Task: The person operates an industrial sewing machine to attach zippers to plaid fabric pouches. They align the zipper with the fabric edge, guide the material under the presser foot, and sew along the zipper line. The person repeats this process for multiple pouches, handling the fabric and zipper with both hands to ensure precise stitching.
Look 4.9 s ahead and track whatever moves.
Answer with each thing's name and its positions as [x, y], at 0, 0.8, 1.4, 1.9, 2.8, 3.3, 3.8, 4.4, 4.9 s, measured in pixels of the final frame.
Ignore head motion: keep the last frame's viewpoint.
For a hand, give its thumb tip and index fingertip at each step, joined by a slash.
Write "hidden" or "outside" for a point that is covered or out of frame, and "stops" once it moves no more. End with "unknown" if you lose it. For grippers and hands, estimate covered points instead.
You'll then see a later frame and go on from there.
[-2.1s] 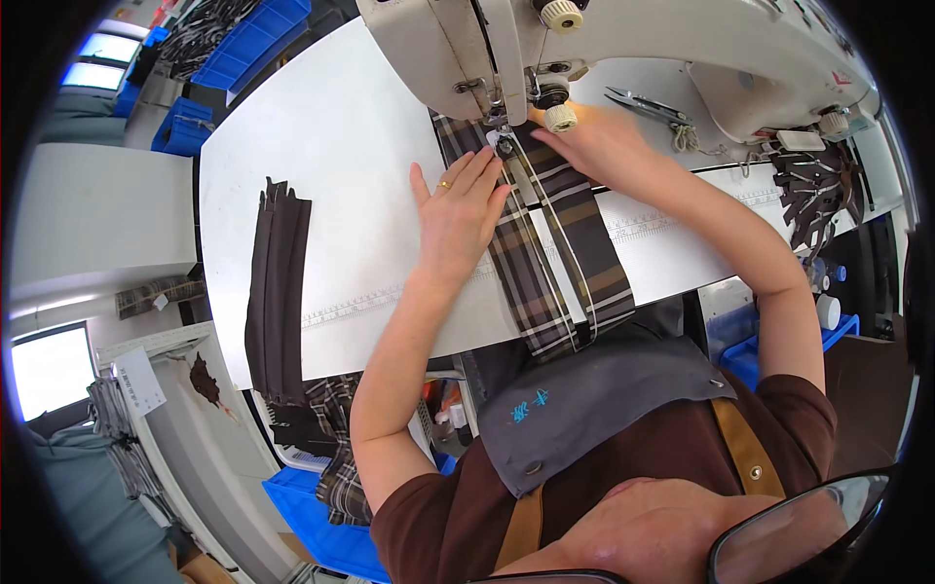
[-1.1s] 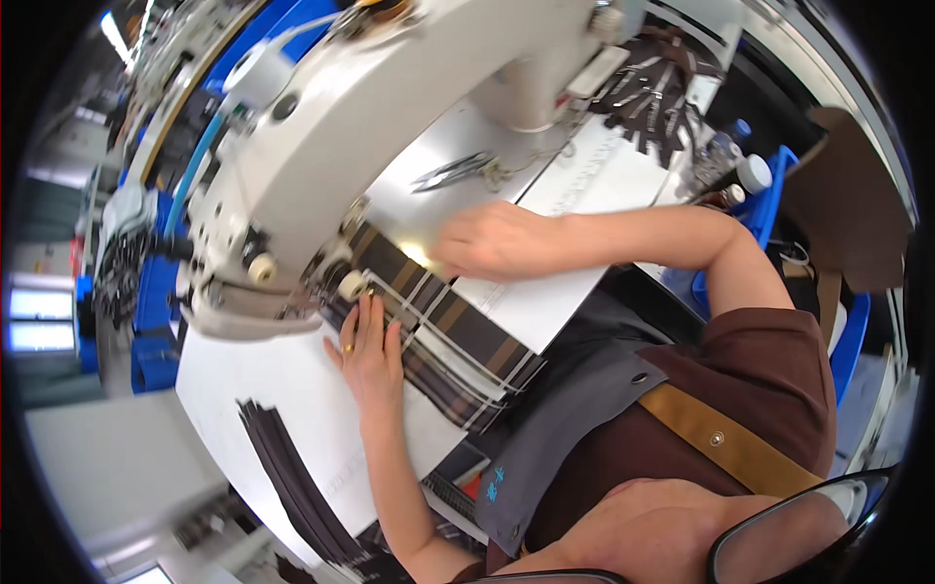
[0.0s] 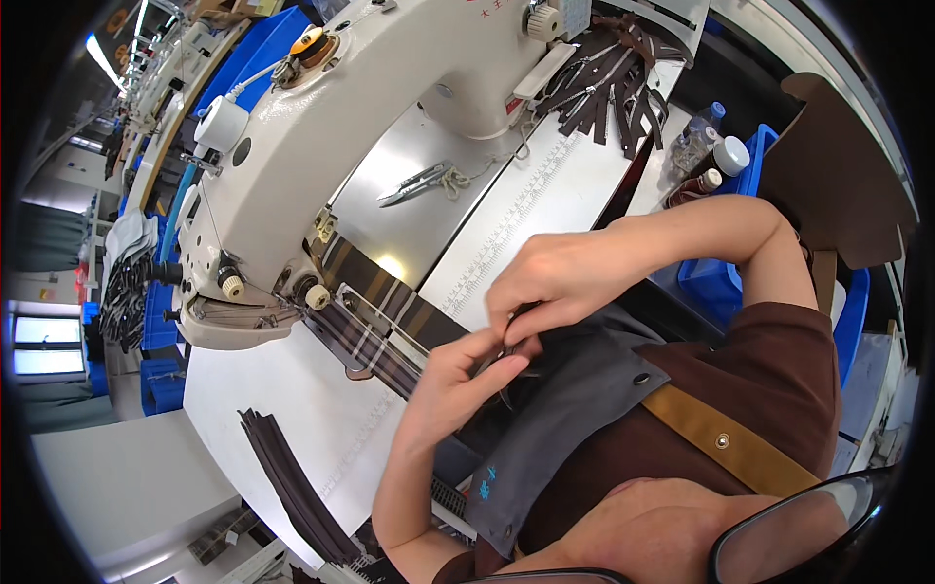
plaid fabric panel: [392, 330] [392, 330] [392, 330] [412, 353] [411, 353] [413, 352] [401, 330] [406, 340] [412, 355]
brown zipper with metal teeth: [508, 343] [428, 355] [421, 329] [422, 332] [419, 339] [421, 335] [429, 324] [421, 327] [425, 338]
dark brown fabric strip: hidden hidden hidden hidden hidden hidden [292, 476] [389, 400] [419, 416]
left hand: [508, 354]/[507, 328] [462, 395]/[480, 367] [417, 371]/[421, 354] [376, 324]/[359, 305] [362, 326]/[358, 306] [362, 328]/[358, 305] [288, 468]/[273, 471] [410, 449]/[393, 433] [425, 439]/[413, 399]
right hand: [524, 338]/[518, 326] [393, 326]/[357, 343] [392, 288]/[369, 292] [394, 286]/[371, 293] [387, 301]/[373, 298] [392, 299]/[370, 293] [390, 289]/[366, 285] [383, 296]/[363, 289] [382, 305]/[364, 294]

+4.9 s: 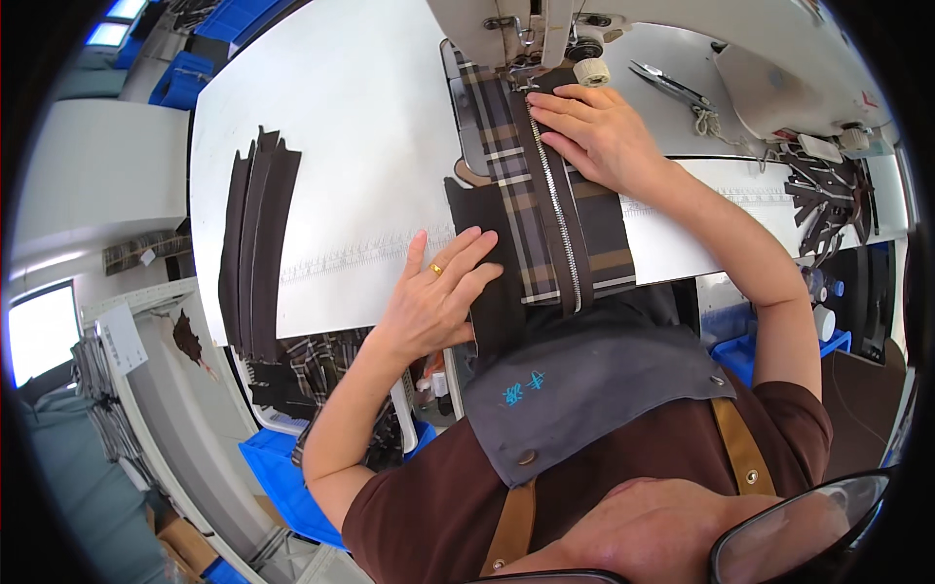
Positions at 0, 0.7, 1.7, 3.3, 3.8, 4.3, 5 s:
plaid fabric panel: [529, 204] [588, 215] [593, 219] [579, 192] [580, 195] [586, 194] [591, 190]
dark brown fabric strip: [486, 266] [519, 218] [516, 212] [508, 218] [508, 216] [511, 217] [520, 212]
left hand: [464, 292]/[505, 247] [498, 147]/[526, 113] [506, 156]/[522, 115] [494, 154]/[521, 114] [490, 150]/[518, 114] [500, 149]/[523, 111] [504, 146]/[532, 111]
right hand: [547, 136]/[540, 112] [546, 144]/[537, 111] [544, 147]/[529, 103] [638, 141]/[641, 78] unknown

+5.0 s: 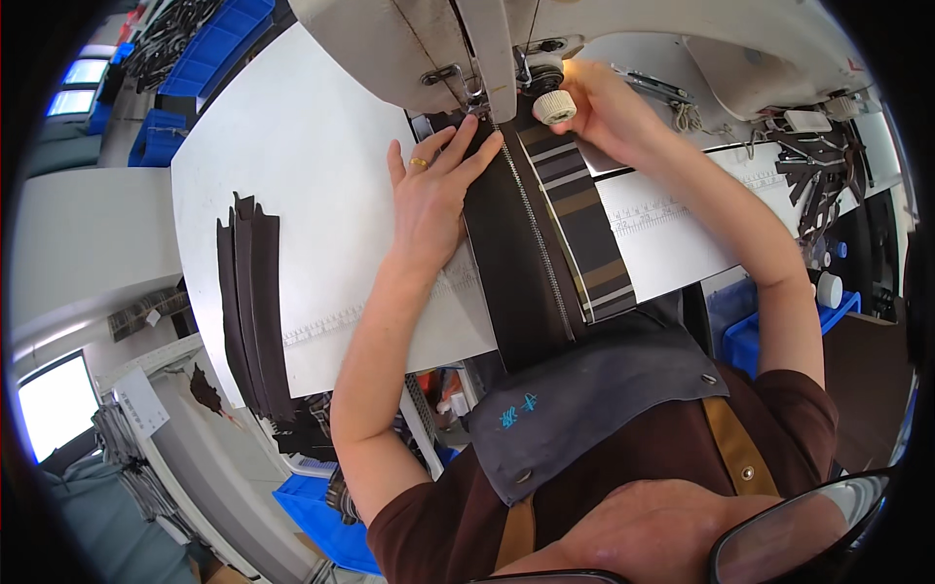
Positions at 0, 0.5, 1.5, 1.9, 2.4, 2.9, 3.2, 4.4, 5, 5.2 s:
right hand: [543, 73]/[533, 85] [522, 136]/[500, 123] [538, 113]/[553, 110] [542, 106]/[542, 95] [545, 108]/[552, 102] [552, 97]/[569, 95] [555, 94]/[565, 90] [526, 72]/[510, 92] [526, 81]/[512, 94] [524, 81]/[510, 94]

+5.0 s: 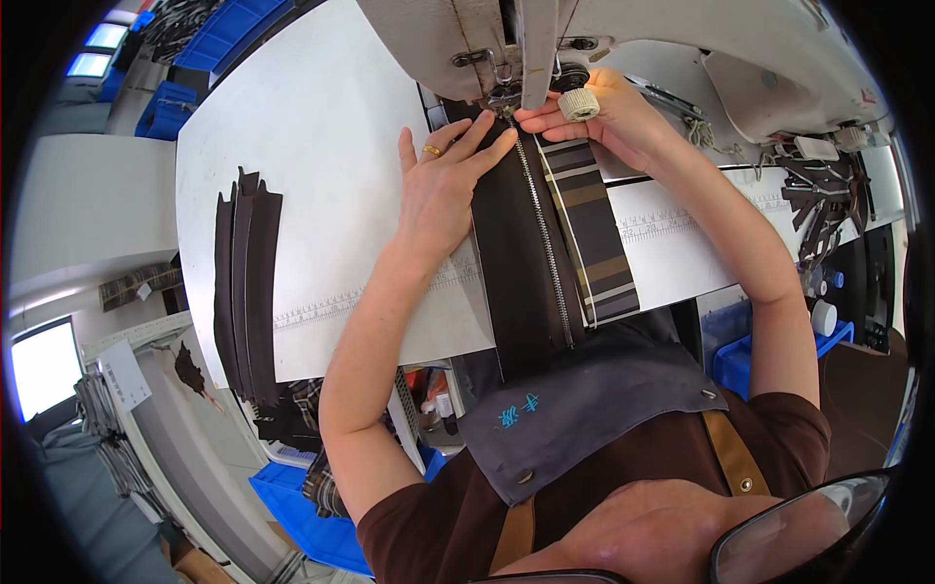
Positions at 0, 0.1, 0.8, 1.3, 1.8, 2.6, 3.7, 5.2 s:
plaid fabric panel: [586, 216] [584, 215] [587, 235] [574, 241] [579, 235] [586, 217] [584, 214] [578, 203]
brown zipper with metal teeth: [544, 228] [540, 226] [543, 236] [535, 237] [543, 211] [560, 242] [558, 244] [544, 229]
dark brown fabric strip: [511, 248] [508, 248] [491, 254] [415, 213] [520, 260] [514, 265] [510, 253] [513, 253]
left hand: [482, 170]/[511, 133] [480, 166]/[509, 130] [489, 251]/[498, 211] [467, 202]/[469, 193] [500, 327]/[537, 306] [526, 339]/[537, 311] [528, 333]/[546, 311] [470, 320]/[523, 293]
right hand: [547, 82]/[531, 94] [546, 83]/[530, 95] [556, 185]/[535, 168] [539, 176]/[528, 167] [698, 300]/[712, 297] [583, 330]/[568, 320] [584, 330]/[566, 323] [578, 335]/[561, 310]

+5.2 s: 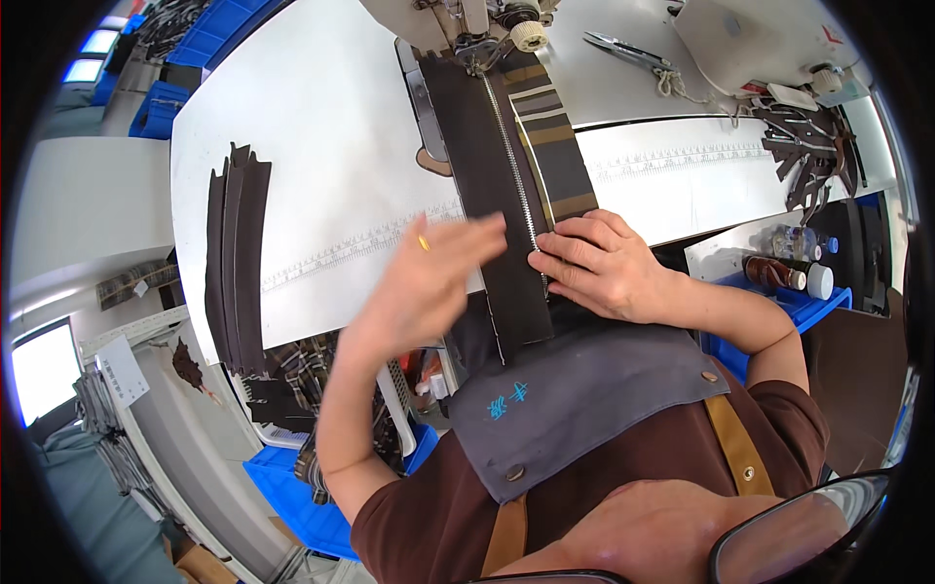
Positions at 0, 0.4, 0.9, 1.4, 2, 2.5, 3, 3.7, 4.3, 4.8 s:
plaid fabric panel: [551, 153] [552, 156] [552, 160] [550, 155] [548, 150] [546, 141] [536, 214] [520, 178] [512, 161] [514, 157]
brown zipper with metal teeth: [517, 178] [515, 175] [516, 182] [511, 173] [510, 166] [506, 153] [500, 125] [489, 98] stops
dark brown fabric strip: [489, 204] [491, 208] [493, 210] [491, 203] [491, 197] [484, 179] [476, 147] [450, 90] [444, 76] [446, 75]
left hand: [449, 272]/[500, 241] [458, 95]/[489, 83] [470, 104]/[498, 87] [482, 158]/[467, 114] [475, 145]/[465, 103] [478, 146]/[474, 108] [480, 138]/[473, 105] [471, 132]/[480, 105] [458, 108]/[470, 87] [457, 106]/[475, 86]
right hand: [561, 287]/[540, 257] [561, 289]/[539, 262] [561, 290]/[539, 263] [564, 286]/[542, 265] [561, 273]/[538, 244] [552, 256]/[532, 212] [529, 176]/[512, 146] [536, 133]/[501, 114] [534, 73]/[524, 75] [508, 55]/[499, 67]

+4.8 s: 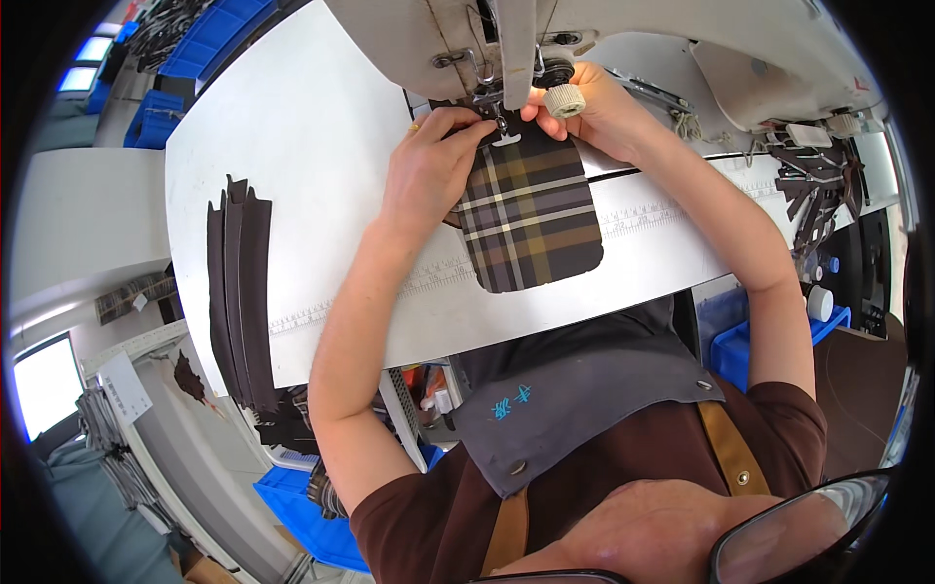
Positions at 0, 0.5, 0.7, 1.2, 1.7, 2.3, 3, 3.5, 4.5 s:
plaid fabric panel: [529, 197] [524, 201] [524, 200] [493, 166] [508, 171] [507, 174] [509, 173] [511, 174] [520, 188]
dark brown fabric strip: [460, 108] [450, 108] [455, 105] [447, 124] [447, 121] [448, 129] [444, 125] [452, 101] hidden
left hand: [471, 142]/[491, 122] [479, 147]/[485, 126] [480, 138]/[481, 119] [472, 128]/[475, 117] [473, 120]/[471, 114] [479, 129]/[477, 121] [475, 122]/[472, 116] [478, 130]/[480, 121] [463, 131]/[480, 118]
right hand: [529, 93]/[518, 105] [512, 141]/[512, 129] [502, 131]/[506, 119] [496, 218]/[487, 203] [535, 232]/[523, 220] [532, 232]/[521, 222] [535, 236]/[518, 221] [539, 232]/[521, 222] [535, 133]/[508, 117]

